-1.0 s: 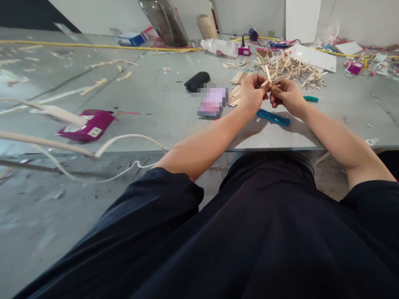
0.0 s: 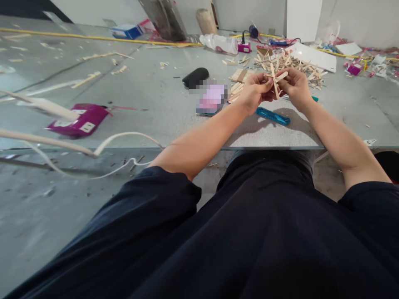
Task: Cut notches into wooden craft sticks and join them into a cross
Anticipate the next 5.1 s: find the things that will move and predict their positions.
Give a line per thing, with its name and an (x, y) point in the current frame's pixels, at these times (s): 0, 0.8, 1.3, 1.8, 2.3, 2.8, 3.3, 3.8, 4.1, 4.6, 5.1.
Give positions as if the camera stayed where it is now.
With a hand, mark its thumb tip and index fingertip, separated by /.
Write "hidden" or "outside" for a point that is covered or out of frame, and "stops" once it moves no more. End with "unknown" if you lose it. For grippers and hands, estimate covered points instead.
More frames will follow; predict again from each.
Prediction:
notched wooden craft stick: (275, 81) (277, 84) (275, 92) (289, 73) (292, 71) (280, 77) (280, 79) (279, 77) (276, 78) (273, 82) (279, 80)
notched wooden craft stick: (279, 79) (277, 83) (267, 90) (275, 80) (266, 77) (270, 80) (272, 81) (270, 75) (268, 74) (266, 71) (269, 73)
left hand: (277, 75)/(271, 84) (282, 83)/(272, 88) (276, 82)/(264, 86) (269, 81)/(265, 81) (264, 77)/(260, 77) (276, 77)/(265, 84) (276, 81)/(266, 84) (274, 78)/(266, 81) (273, 76)/(268, 80) (271, 79)/(267, 80) (279, 81)/(269, 81)
right hand: (272, 79)/(273, 80) (271, 85)/(274, 92) (270, 91)/(275, 97) (299, 59)/(294, 78) (292, 65)/(293, 73) (286, 71)/(284, 76) (283, 76)/(277, 80) (281, 73)/(278, 75) (274, 82)/(275, 86) (270, 84)/(270, 89) (271, 81)/(272, 88)

